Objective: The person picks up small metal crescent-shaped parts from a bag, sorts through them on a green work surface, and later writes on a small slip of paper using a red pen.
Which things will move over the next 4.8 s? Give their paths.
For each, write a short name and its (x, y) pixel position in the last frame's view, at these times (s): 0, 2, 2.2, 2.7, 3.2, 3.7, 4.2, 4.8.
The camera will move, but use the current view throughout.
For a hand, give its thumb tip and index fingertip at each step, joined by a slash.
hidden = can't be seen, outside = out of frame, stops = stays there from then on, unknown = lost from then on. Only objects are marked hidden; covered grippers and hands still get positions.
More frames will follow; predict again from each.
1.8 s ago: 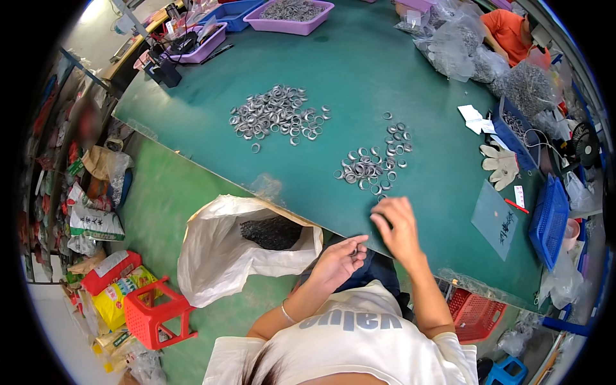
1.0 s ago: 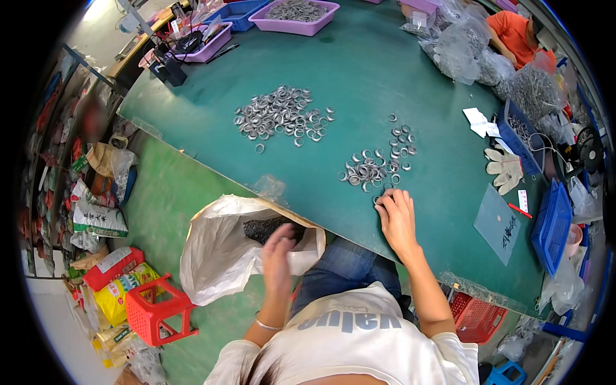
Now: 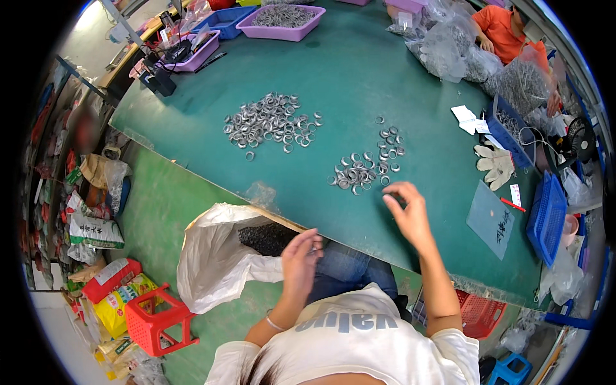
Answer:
left hand: (310, 242)/(314, 230) (313, 243)/(316, 230) (268, 246)/(262, 232) (352, 249)/(364, 240) (326, 245)/(332, 234) (326, 247)/(336, 235) (353, 240)/(364, 235) (297, 245)/(297, 231)
right hand: (385, 199)/(387, 192) (400, 205)/(399, 199) (412, 201)/(409, 196) (397, 207)/(400, 205) (382, 231)/(384, 224) (362, 250)/(364, 243) (382, 235)/(385, 233) (388, 227)/(390, 222)

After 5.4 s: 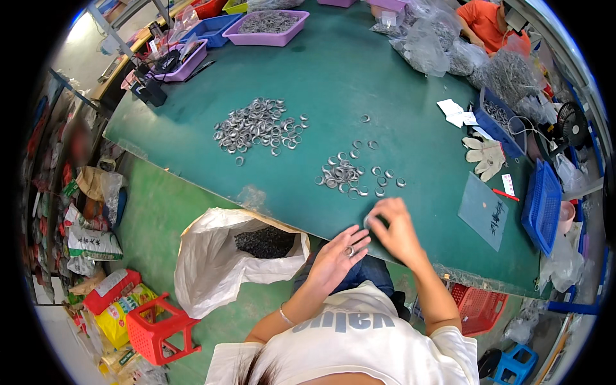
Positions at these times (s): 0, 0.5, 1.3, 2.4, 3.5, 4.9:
left hand: (351, 236)/(360, 228) (316, 244)/(317, 230) (348, 239)/(361, 233) (345, 238)/(360, 233) (334, 240)/(349, 237) (335, 244)/(346, 235)
right hand: (376, 217)/(377, 212) (387, 207)/(391, 202) (373, 208)/(376, 203) (388, 178)/(393, 173) (355, 228)/(352, 221) (357, 179)/(357, 174)

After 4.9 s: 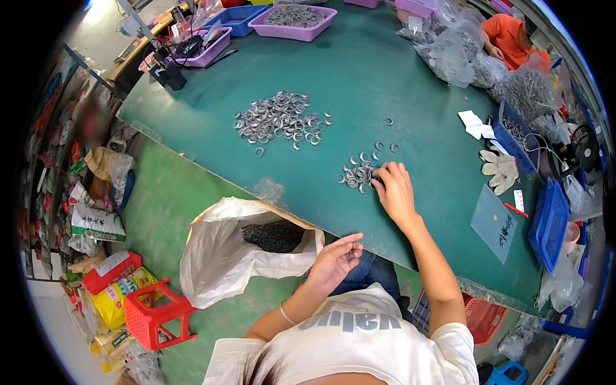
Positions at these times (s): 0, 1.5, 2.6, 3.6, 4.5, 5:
left hand: (350, 244)/(361, 237) (347, 239)/(356, 228) (347, 245)/(363, 235) (304, 244)/(308, 229) (313, 242)/(317, 230) (319, 237)/(336, 231)
right hand: (376, 182)/(377, 177) (378, 187)/(381, 183) (370, 181)/(371, 174) (358, 199)/(362, 196) (359, 194)/(360, 189) (342, 231)/(344, 225)

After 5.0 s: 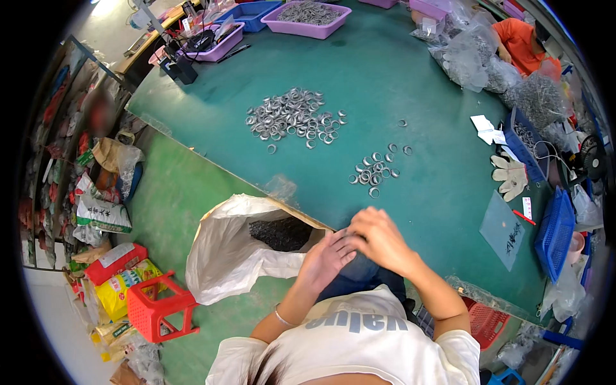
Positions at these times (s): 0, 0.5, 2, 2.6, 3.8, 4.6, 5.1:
left hand: (331, 236)/(348, 230) (345, 240)/(353, 230) (344, 228)/(352, 218) (316, 239)/(316, 223) (312, 240)/(315, 228) (353, 233)/(363, 225) (318, 233)/(324, 224)
right hand: (354, 231)/(356, 225) (368, 190)/(371, 189) (353, 227)/(357, 223) (374, 189)/(376, 187) (386, 188)/(390, 184) (378, 177)/(382, 172) (388, 175)/(391, 165)

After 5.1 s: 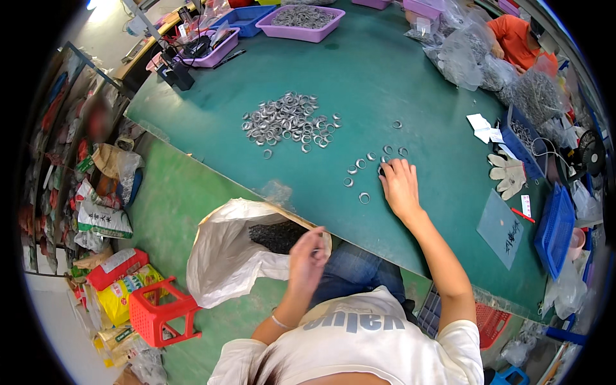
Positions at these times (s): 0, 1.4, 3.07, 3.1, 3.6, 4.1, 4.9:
small metal crescent ring: (368, 155) (368, 155) (368, 155) (368, 155) (368, 155) (360, 176) (349, 206)
left hand: (313, 237)/(319, 228) (302, 244)/(304, 233) (322, 233)/(333, 223) (326, 233)/(337, 222) (316, 232)/(324, 220) (321, 235)/(324, 220) (344, 209)/(355, 203)
right hand: (382, 178)/(385, 167) (385, 164)/(389, 161) (341, 207)/(341, 199) (344, 196)/(345, 189) (351, 188)/(350, 182) (360, 171)/(363, 164) (359, 197)/(362, 192)

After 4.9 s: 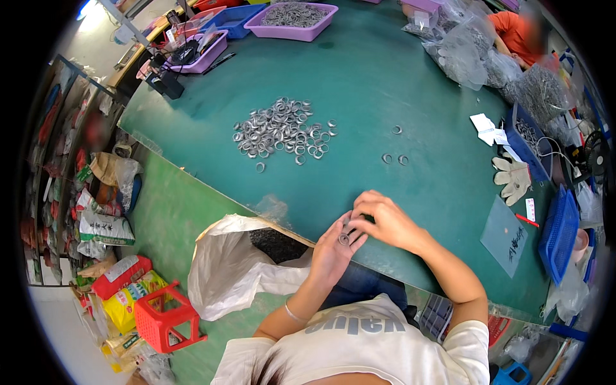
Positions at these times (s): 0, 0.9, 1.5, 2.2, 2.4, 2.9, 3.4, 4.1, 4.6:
small metal crescent ring: (398, 130) (398, 130) (398, 130) (366, 172) hidden hidden hidden hidden hidden
small metal crescent ring: (403, 160) (403, 160) (362, 225) hidden hidden hidden hidden hidden hidden
left hand: (343, 223)/(354, 215) (341, 235)/(352, 224) (360, 211)/(369, 205) (304, 249)/(305, 235) (321, 232)/(331, 222) (321, 223)/(330, 212) (317, 235)/(321, 219) (312, 234)/(322, 221) (303, 234)/(313, 223)
right hand: (358, 211)/(361, 206) (357, 232)/(356, 227) (377, 186)/(377, 181) (368, 175)/(370, 170) (332, 217)/(330, 209) (338, 166)/(337, 164) (329, 160)/(330, 147) (313, 161)/(319, 158) (315, 155)/(319, 152)

